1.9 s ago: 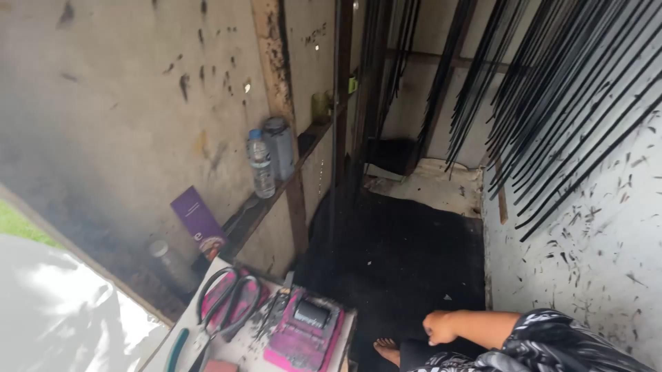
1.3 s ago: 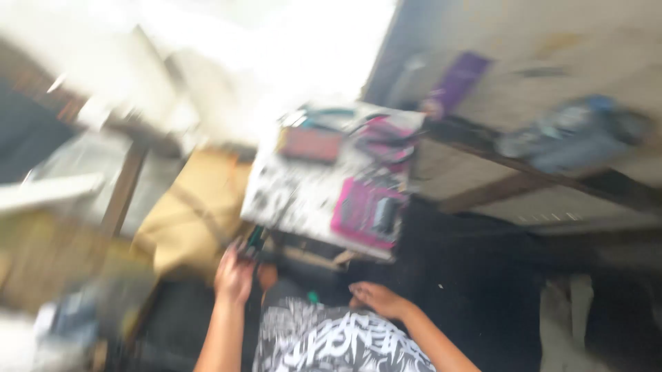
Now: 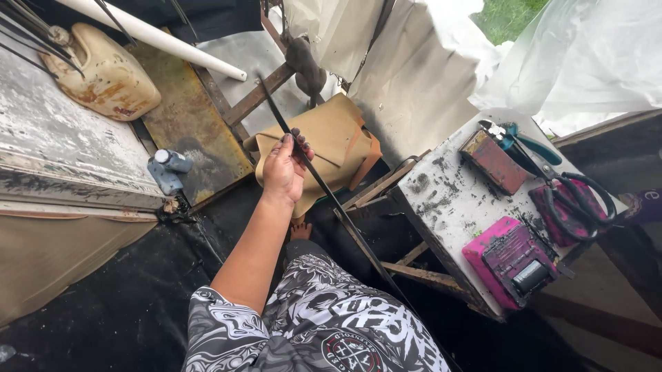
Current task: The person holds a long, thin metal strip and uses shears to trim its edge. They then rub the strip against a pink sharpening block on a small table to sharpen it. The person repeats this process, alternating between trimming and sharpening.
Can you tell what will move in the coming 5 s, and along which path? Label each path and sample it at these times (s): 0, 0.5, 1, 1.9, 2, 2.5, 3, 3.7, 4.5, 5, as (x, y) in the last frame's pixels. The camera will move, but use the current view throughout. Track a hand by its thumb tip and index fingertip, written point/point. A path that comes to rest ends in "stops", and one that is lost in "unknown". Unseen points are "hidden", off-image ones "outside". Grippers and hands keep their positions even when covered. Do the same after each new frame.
long thin black strip: (341, 212) (341, 216) (362, 238) (394, 256) (354, 222) (342, 222) (340, 193) (389, 182) (377, 184) (390, 220)
large black scissors: (564, 194) (564, 194) (564, 194) (564, 194) (564, 194) (562, 189) outside (426, 254) (436, 273) (421, 295)
left hand: (289, 136)/(295, 133) (271, 124)/(278, 119) (254, 121)/(261, 110) (376, 236)/(392, 232) (350, 229)/(353, 222) (341, 232)/(333, 190) (339, 206)/(338, 190) (376, 195)/(374, 161) (368, 180)/(358, 136) (385, 215)/(382, 168)

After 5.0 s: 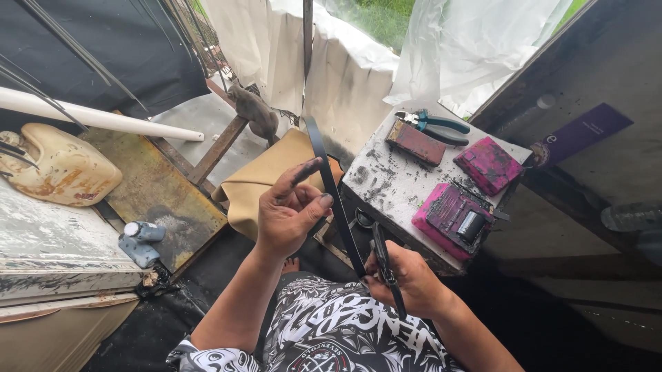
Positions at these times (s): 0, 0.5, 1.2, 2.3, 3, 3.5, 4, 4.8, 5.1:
long thin black strip: (337, 207) (361, 228) (353, 218) (358, 220) (353, 219) (352, 207) (345, 200) (347, 199) (342, 203)
large black scissors: (385, 267) (372, 254) (374, 272) (380, 280) (378, 279) (380, 277) (376, 273) (376, 272) (371, 274)
left hand: (329, 201)/(315, 163) (354, 278)/(319, 227) (347, 222)/(331, 177) (359, 238)/(342, 192) (348, 220)/(336, 185) (357, 234)/(340, 190) (346, 219)/(341, 192) (353, 232)/(342, 196) (342, 222)/(337, 196)
right hand: (367, 279)/(372, 270) (342, 257)/(352, 221) (358, 277)/(359, 266) (362, 275)/(361, 270) (358, 279)/(360, 270) (361, 273)/(364, 273) (357, 276)/(361, 271) (356, 269)/(354, 262) (353, 275)/(358, 273)

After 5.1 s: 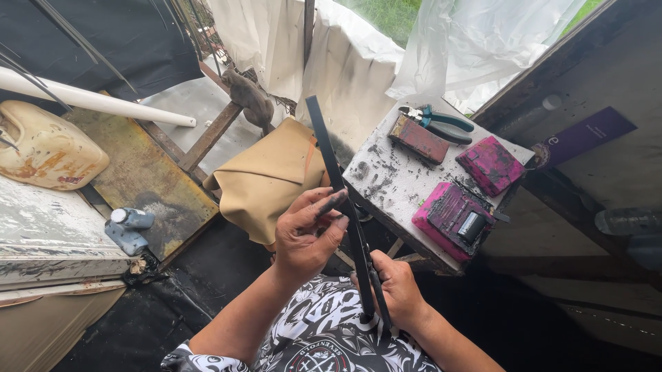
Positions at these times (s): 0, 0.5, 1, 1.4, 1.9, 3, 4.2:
long thin black strip: (344, 202) (351, 208) (343, 208) (351, 213) (354, 217) (352, 233) (360, 240)
left hand: (345, 222)/(341, 195) (353, 234)/(344, 198) (343, 224)/(333, 189) (350, 235)/(344, 198) (352, 238)/(348, 206) (348, 235)/(344, 209) (357, 249)/(352, 216)
right hand: (353, 275)/(358, 273) (356, 274)/(352, 262) (353, 276)/(355, 278) (354, 275)/(352, 261) (356, 273)/(355, 271) (351, 277)/(350, 273) (354, 261)/(346, 247)

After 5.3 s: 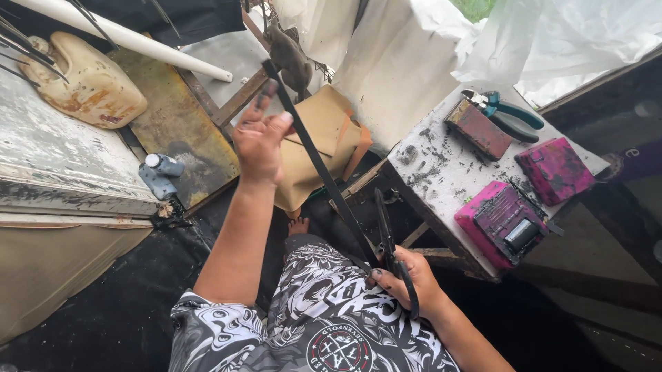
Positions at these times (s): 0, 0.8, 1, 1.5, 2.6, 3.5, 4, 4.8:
long thin black strip: (326, 176) (362, 206) (370, 197) (384, 188) (382, 206) (382, 190) (388, 198) (382, 196)
large black scissors: (391, 253) (392, 259) (420, 248) (397, 274) (394, 270) (395, 266) (400, 263) (396, 268)
left hand: (286, 114)/(279, 97) (358, 222)/(353, 186) (372, 243)/(364, 187) (384, 228)/(376, 177) (381, 236)/(375, 190) (381, 227)/(379, 188) (386, 233)/(385, 194) (381, 229)/(374, 190)
right hand: (373, 272)/(377, 270) (372, 266)/(374, 263) (391, 253)/(392, 245) (373, 268)/(371, 241) (371, 265)/(374, 257) (375, 265)/(376, 246) (379, 260)/(378, 249) (377, 264)/(379, 258)

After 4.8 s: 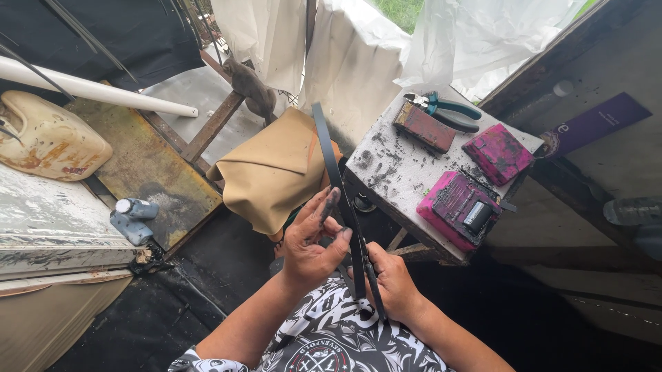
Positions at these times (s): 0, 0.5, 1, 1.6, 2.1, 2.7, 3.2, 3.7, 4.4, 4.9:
long thin black strip: (343, 202) (351, 203) (309, 181) (339, 218) (342, 215) (332, 198) (346, 207) (346, 205) (356, 210) (337, 202)
large black scissors: (369, 269) (372, 265) (376, 248) (372, 247) (376, 246) (399, 227) (371, 268) (372, 267) (378, 264) (379, 245)
left hand: (347, 233)/(333, 197) (357, 243)/(344, 204) (292, 158)/(269, 124) (339, 224)/(326, 185) (348, 231)/(335, 194) (332, 222)/(316, 154) (346, 215)/(330, 165) (345, 215)/(328, 165) (358, 224)/(346, 174) (334, 189)/(313, 138)
right hand: (351, 268)/(352, 262) (351, 263)/(354, 263) (357, 266)/(359, 262) (353, 262)/(356, 260) (357, 258)/(359, 257) (372, 243)/(371, 233) (346, 268)/(345, 249) (350, 263)/(353, 262) (355, 261)/(354, 254) (359, 260)/(354, 267)

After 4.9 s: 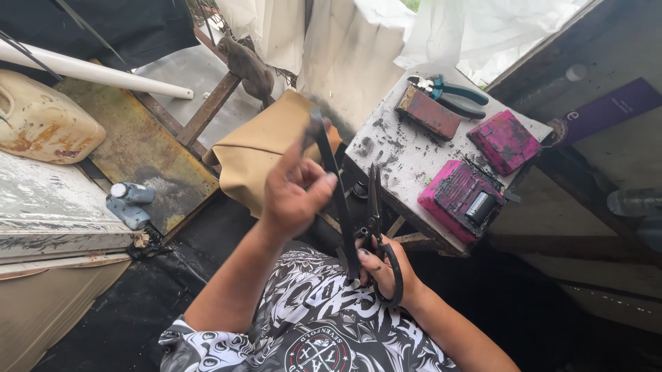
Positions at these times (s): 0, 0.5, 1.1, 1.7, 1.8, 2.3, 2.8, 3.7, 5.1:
long thin black strip: (336, 191) (354, 201) (331, 198) (341, 198) (337, 199) (338, 185) (343, 189) (346, 196) (345, 198)
large black scissors: (379, 236) (385, 236) (390, 240) (392, 243) (395, 245) (367, 254) stops
left hand: (333, 178)/(311, 122) (358, 217)/(351, 181) (316, 177)/(302, 134) (339, 212)/(324, 165) (337, 212)/(322, 165) (340, 203)/(321, 158) (343, 206)/(329, 164) (348, 208)/(333, 164) (345, 211)/(332, 169)
right hand: (358, 251)/(353, 257) (362, 246)/(365, 244) (361, 261)/(361, 252) (363, 259)/(368, 252) (365, 257)/(367, 249) (345, 253)/(347, 231) (348, 256)/(355, 254) (352, 257)/(360, 260) (351, 260)/(349, 248)

